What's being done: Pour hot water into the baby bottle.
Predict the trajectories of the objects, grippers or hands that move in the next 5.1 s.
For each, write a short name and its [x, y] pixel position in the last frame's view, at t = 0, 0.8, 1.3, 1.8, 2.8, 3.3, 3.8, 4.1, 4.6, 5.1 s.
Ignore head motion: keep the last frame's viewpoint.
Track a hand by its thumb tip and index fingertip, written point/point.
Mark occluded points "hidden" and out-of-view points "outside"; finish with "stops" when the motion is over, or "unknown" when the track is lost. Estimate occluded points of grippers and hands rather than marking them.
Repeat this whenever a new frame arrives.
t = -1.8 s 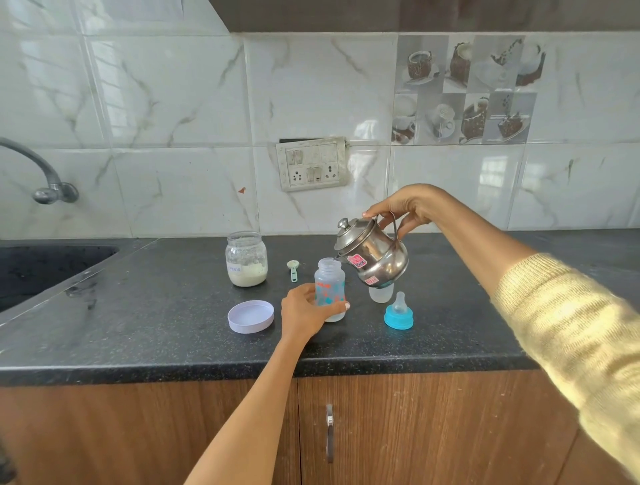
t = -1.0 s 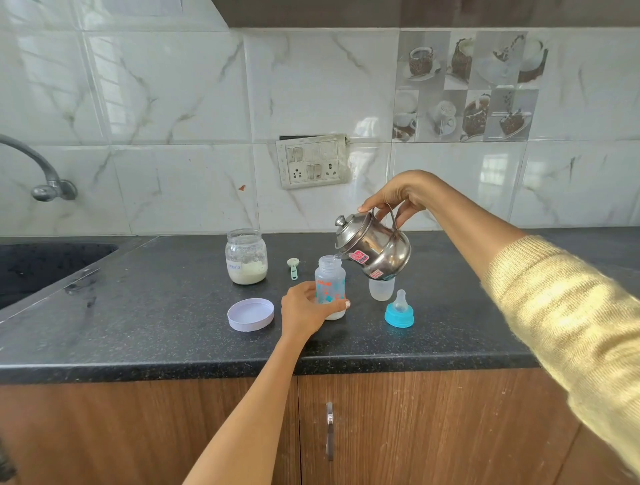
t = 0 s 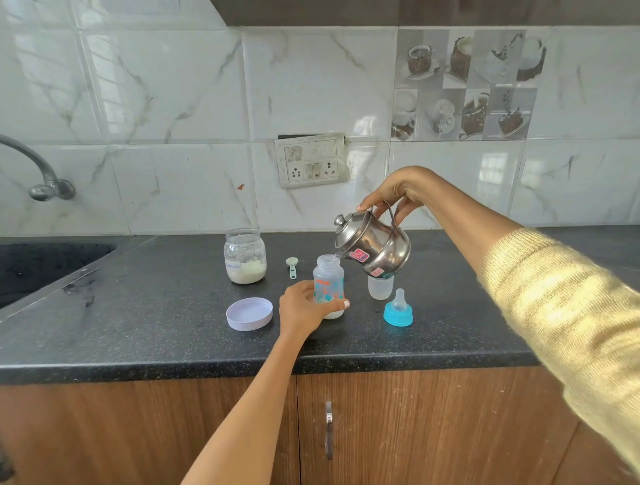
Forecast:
right hand: [357, 211]/[371, 211] [353, 209]/[368, 207] [350, 209]/[362, 207] [350, 210]/[360, 211] [350, 209]/[364, 206] [347, 207]/[362, 206] [346, 208]/[360, 207] [347, 209]/[359, 207] [345, 206]/[357, 202] [343, 205]/[356, 202]

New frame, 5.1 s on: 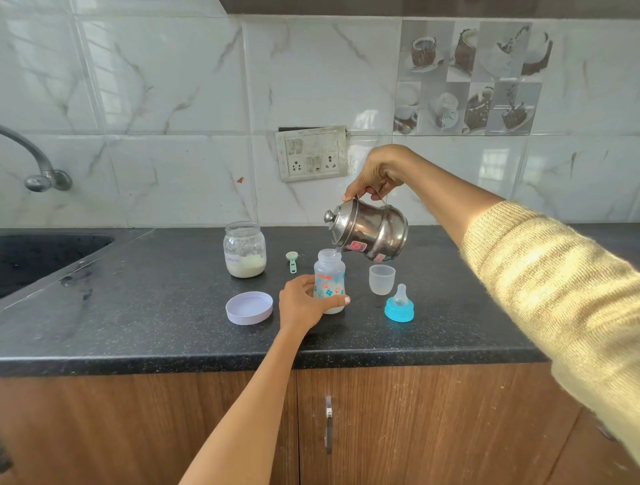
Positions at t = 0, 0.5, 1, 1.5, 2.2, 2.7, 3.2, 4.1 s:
right hand: [346, 199]/[358, 196] [344, 200]/[356, 197] [343, 199]/[352, 199] [339, 196]/[349, 192] stops

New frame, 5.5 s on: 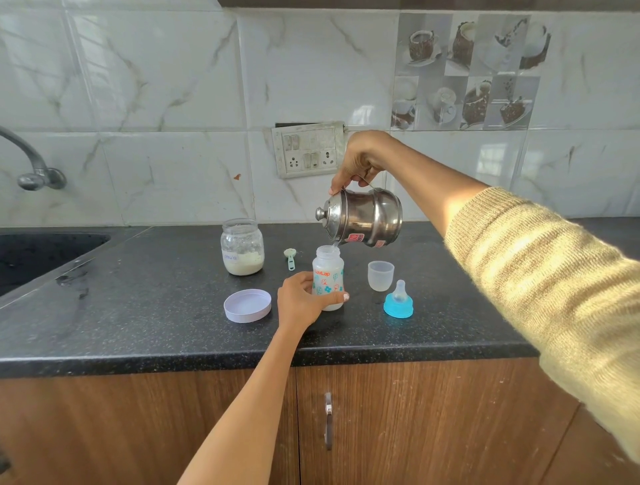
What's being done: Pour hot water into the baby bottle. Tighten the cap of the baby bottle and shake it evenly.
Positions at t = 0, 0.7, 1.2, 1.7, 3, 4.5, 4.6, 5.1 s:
small steel kettle: [363, 217] [367, 232] [365, 217] [345, 214] [354, 245] stops
blue screw ring with nipple: [398, 303] [398, 303] [398, 303] [398, 303] [398, 303] [326, 250] stops
right hand: [328, 188]/[338, 183] [355, 203]/[363, 203] [372, 195]/[383, 198] [357, 205]/[363, 211] [374, 240]/[379, 239] [339, 255]/[309, 250] [336, 258]/[309, 249] [308, 261]/[327, 245]

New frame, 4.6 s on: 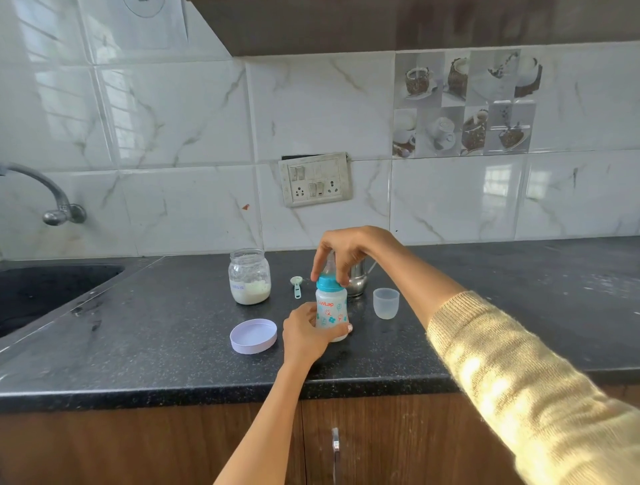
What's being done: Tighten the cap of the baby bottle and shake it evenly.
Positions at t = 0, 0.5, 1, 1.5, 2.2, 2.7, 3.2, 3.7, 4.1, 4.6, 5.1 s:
right hand: [339, 287]/[313, 278] [312, 290]/[331, 273] [343, 291]/[316, 280] [344, 290]/[315, 282] [335, 293]/[320, 275] [344, 289]/[316, 279] [298, 273]/[348, 275] [316, 287]/[341, 273] [316, 293]/[338, 278] [314, 286]/[338, 277] [361, 276]/[387, 264]

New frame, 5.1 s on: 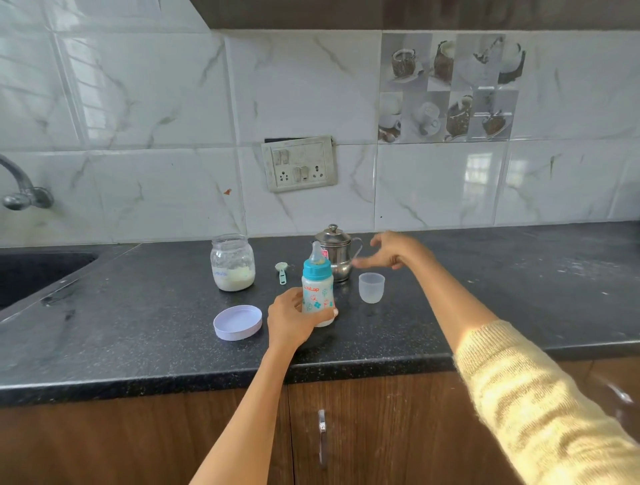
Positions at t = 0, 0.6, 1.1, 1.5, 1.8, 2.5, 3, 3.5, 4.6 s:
clear plastic bottle cap: [371, 288] [342, 249] [324, 235] [316, 256] stops
right hand: [347, 261]/[373, 249] [352, 269]/[337, 237] [336, 235]/[308, 231] [326, 256]/[299, 261] [318, 270]/[308, 248] [332, 261]/[301, 259] [288, 263]/[330, 254] [281, 246]/[330, 256] [308, 261]/[320, 246]

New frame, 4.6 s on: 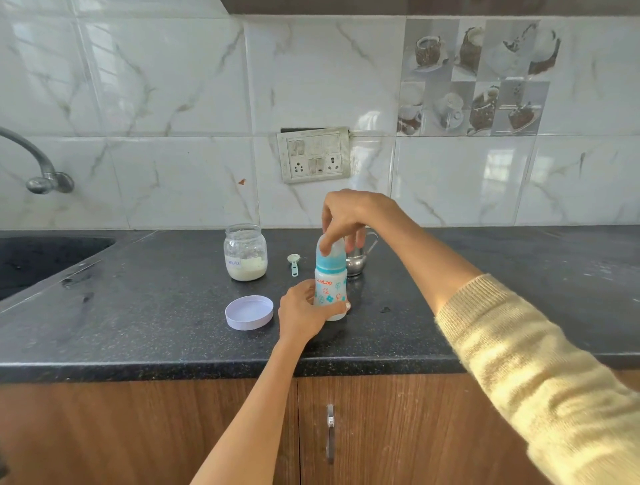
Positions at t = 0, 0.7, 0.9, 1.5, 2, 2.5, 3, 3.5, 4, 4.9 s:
patterned baby bottle: [331, 290] [331, 290] [331, 287] [344, 239] [343, 270] [347, 250] [344, 253] [343, 266] [347, 256] [341, 276]
blue screw ring with nipple: [331, 261] [331, 261] [331, 261] [365, 207] [340, 237] [359, 216] [349, 221] [344, 234] [358, 224] [342, 245]
clear plastic bottle cap: [331, 251] [331, 249] [331, 248] [373, 194] [340, 224] [366, 202] [353, 207] [346, 220] [364, 212] [342, 233]
left hand: [345, 302]/[319, 280] [347, 307]/[321, 282] [352, 322]/[314, 280] [352, 320]/[299, 280] [353, 320]/[302, 281] stops
right hand: [322, 254]/[334, 238] [311, 298]/[334, 222] [318, 306]/[341, 229] [334, 251]/[369, 186] [336, 270]/[343, 201] [343, 257]/[358, 193] [341, 257]/[353, 190] [339, 263]/[347, 199] [345, 259]/[357, 196] [341, 276]/[341, 215]

